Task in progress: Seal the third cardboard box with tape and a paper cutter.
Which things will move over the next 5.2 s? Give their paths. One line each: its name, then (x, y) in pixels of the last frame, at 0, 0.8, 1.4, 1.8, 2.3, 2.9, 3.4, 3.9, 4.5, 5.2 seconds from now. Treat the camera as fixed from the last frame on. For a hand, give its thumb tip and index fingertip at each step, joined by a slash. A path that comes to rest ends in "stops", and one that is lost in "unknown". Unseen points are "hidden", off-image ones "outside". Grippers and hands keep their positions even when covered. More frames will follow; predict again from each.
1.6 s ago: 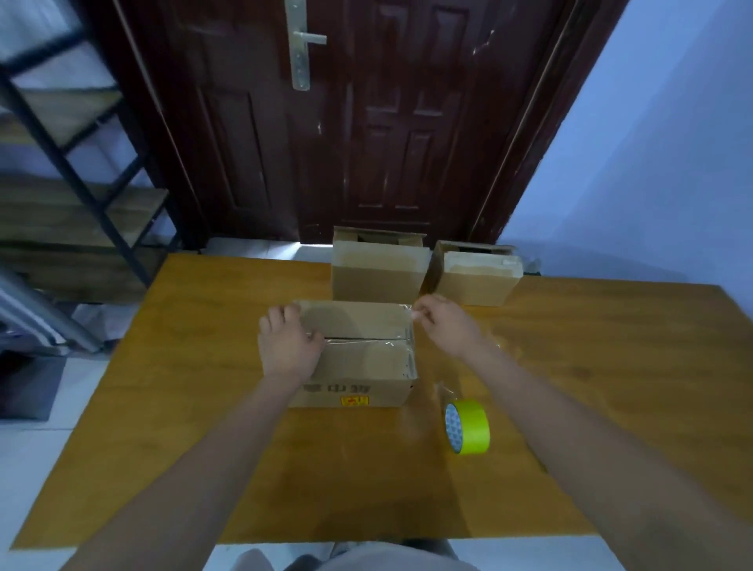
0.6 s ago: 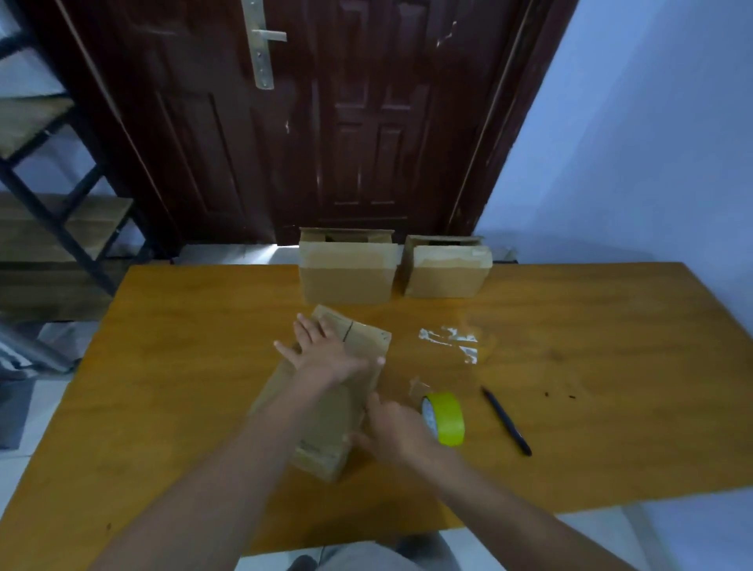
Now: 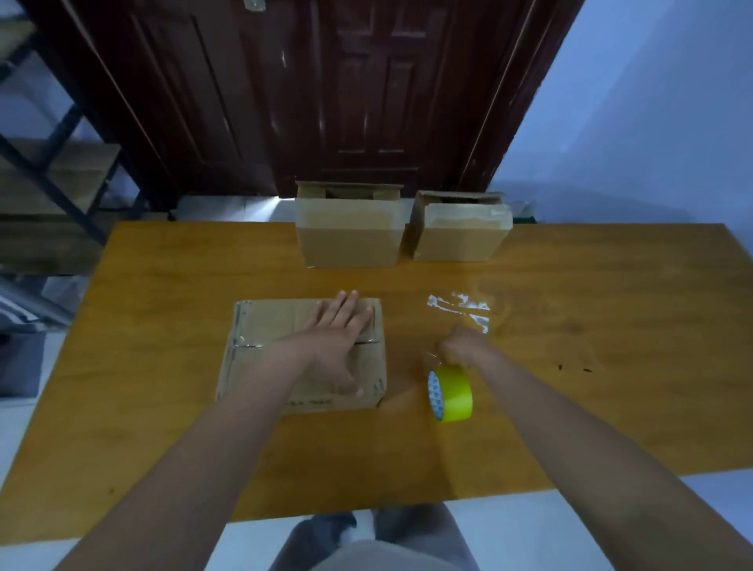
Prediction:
yellow roll of clear tape: (449, 394) (447, 397) (463, 329) (486, 296) (495, 315) (475, 352) (439, 378) (423, 415) (402, 433) (394, 433)
left hand: (366, 388)/(368, 305) (379, 346)/(370, 303) (447, 244)/(443, 260) (454, 203)/(459, 223) (468, 230)/(472, 242) (430, 212)/(431, 222) (412, 244)/(415, 255) (390, 242)/(391, 243) (386, 268)/(385, 271) (385, 271)/(392, 275)
right hand: (444, 349)/(447, 359) (434, 355)/(433, 362) (446, 265)/(454, 270) (495, 244)/(493, 250) (485, 304)/(473, 296) (477, 334)/(455, 327) (435, 349)/(456, 385) (405, 370)/(411, 395) (391, 396)/(388, 420) (388, 395)/(379, 419)

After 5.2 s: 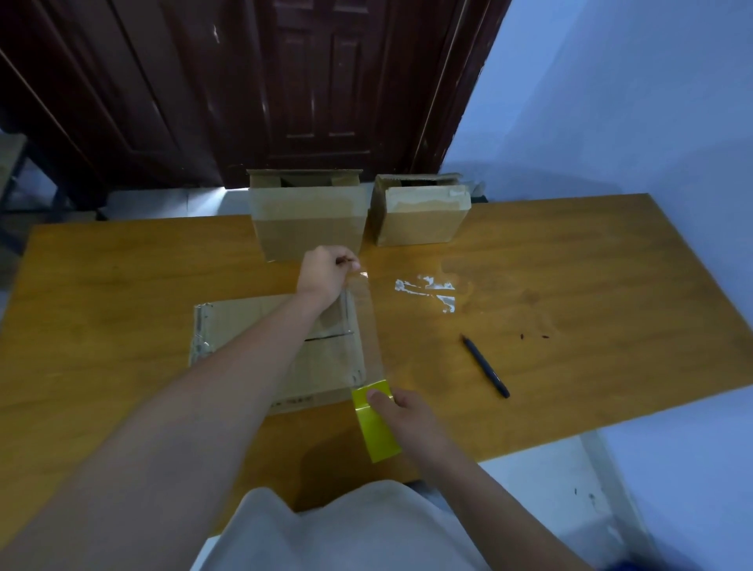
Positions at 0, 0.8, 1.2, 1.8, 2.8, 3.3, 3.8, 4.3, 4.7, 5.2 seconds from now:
cardboard box with yellow sticker: (282, 353) (282, 353) (282, 353) (282, 353) (269, 324) stops
yellow roll of clear tape: (378, 421) (376, 417) (381, 413) (382, 407) (363, 362) (367, 367) (361, 394) (371, 405) (362, 403) (369, 407)
left hand: (352, 260)/(359, 263) (351, 266)/(347, 273) unknown
right hand: (369, 385)/(362, 410) (364, 386)/(369, 413) (363, 381)/(372, 404) (371, 379)/(375, 398) (354, 338)/(358, 359) (368, 351)/(382, 374) (361, 359)/(363, 383) (377, 376)/(385, 403) (367, 368)/(367, 387) (370, 376)/(377, 393)

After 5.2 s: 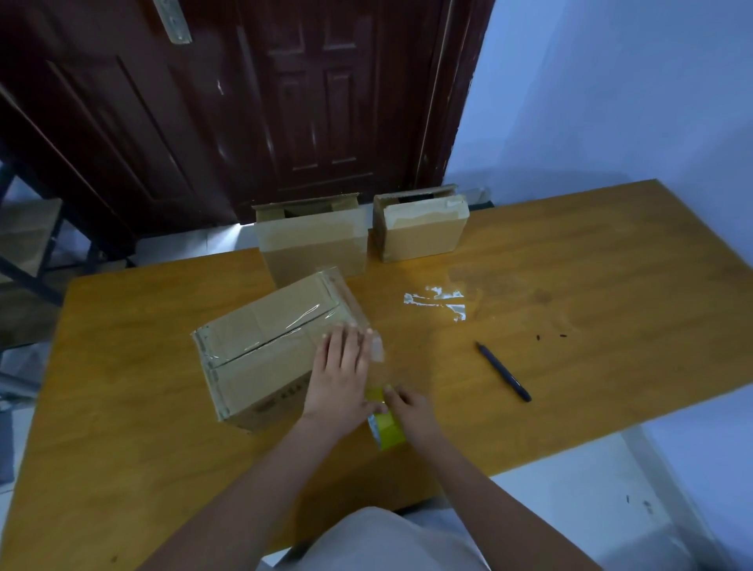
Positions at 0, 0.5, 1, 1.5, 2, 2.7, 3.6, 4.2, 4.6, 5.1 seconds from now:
cardboard box with yellow sticker: (280, 348) (281, 348) (280, 350) (280, 351) (279, 350) (281, 350) (275, 347) (250, 356) stops
yellow roll of clear tape: (386, 421) (389, 415) (389, 418) (389, 420) (389, 418) (384, 417) (391, 420) (442, 412) (431, 403) (418, 376)
black pen-shaped paper cutter: (504, 371) (496, 364) (437, 368) (400, 375) (470, 368) stops
left hand: (385, 415)/(355, 335) (394, 398)/(353, 320) (395, 402)/(353, 320) (396, 402)/(354, 320) (396, 403)/(353, 321) (373, 371)/(352, 335) (346, 365)/(345, 344) (332, 322)/(327, 322) (318, 280)/(320, 291) (307, 275)/(311, 298)
right hand: (385, 390)/(391, 406) (490, 370)/(514, 360) (440, 378)/(440, 373) (407, 379)/(405, 380) (475, 375)/(482, 378) (376, 378)/(376, 374) (392, 382)/(394, 384) (420, 376)/(420, 378) (420, 363)/(416, 364) (399, 410)/(381, 385)

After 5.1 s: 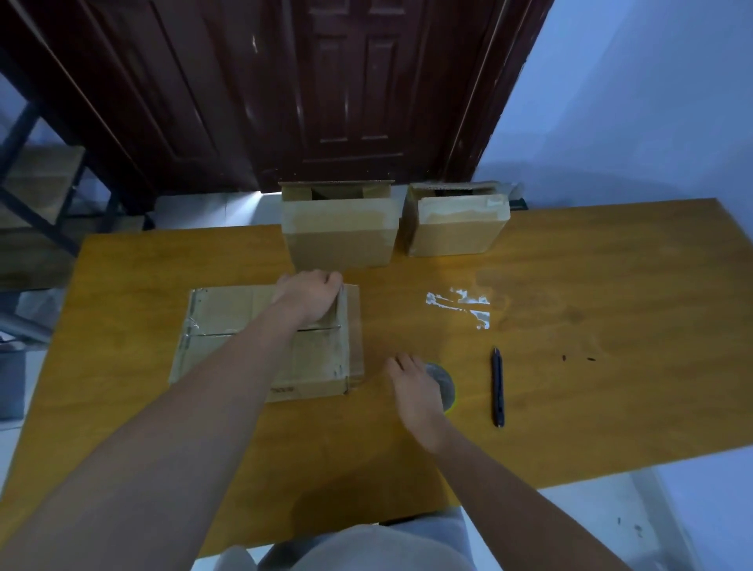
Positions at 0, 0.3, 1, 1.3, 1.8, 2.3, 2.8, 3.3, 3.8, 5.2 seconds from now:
cardboard box with yellow sticker: (264, 343) (261, 348) (259, 360) (262, 371) (265, 383) stops
left hand: (331, 266)/(332, 289) (331, 270)/(329, 297) (324, 307)/(316, 265) (326, 321)/(305, 282) (324, 325)/(301, 287) stops
right hand: (410, 417)/(394, 389) (399, 388)/(388, 358) (361, 317)/(363, 294) (333, 337)/(336, 324) (338, 330)/(338, 317) (341, 307)/(324, 277) (340, 307)/(336, 307) (351, 331)/(341, 313) (360, 404)/(362, 371) (381, 412)/(390, 392)

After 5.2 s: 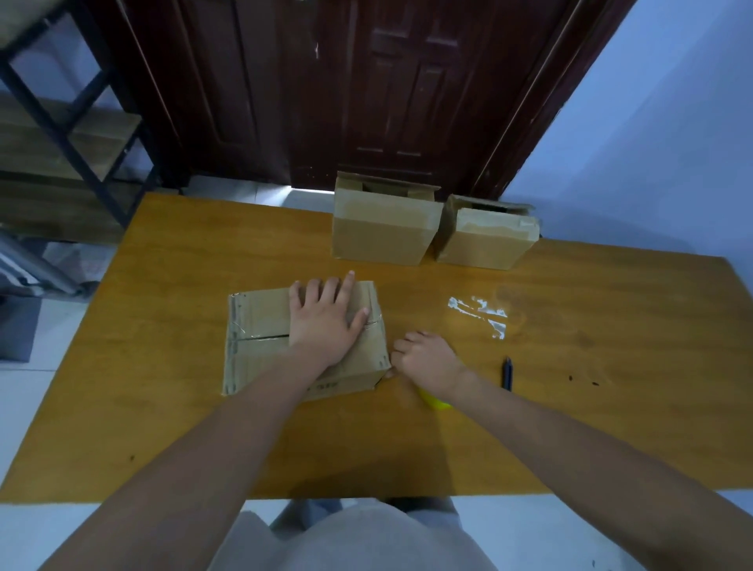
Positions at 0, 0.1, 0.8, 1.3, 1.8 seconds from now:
cardboard box with yellow sticker: (306, 341) (306, 342) (308, 345) (347, 303) (415, 292)
left hand: (366, 304)/(349, 266) (367, 305)/(349, 267) (226, 269)/(213, 273) (253, 234)/(263, 271) (350, 248)/(348, 265)
right hand: (400, 392)/(413, 374) (402, 400)/(415, 373) (394, 267)/(394, 295) (447, 247)/(418, 280) (516, 252)/(485, 271)

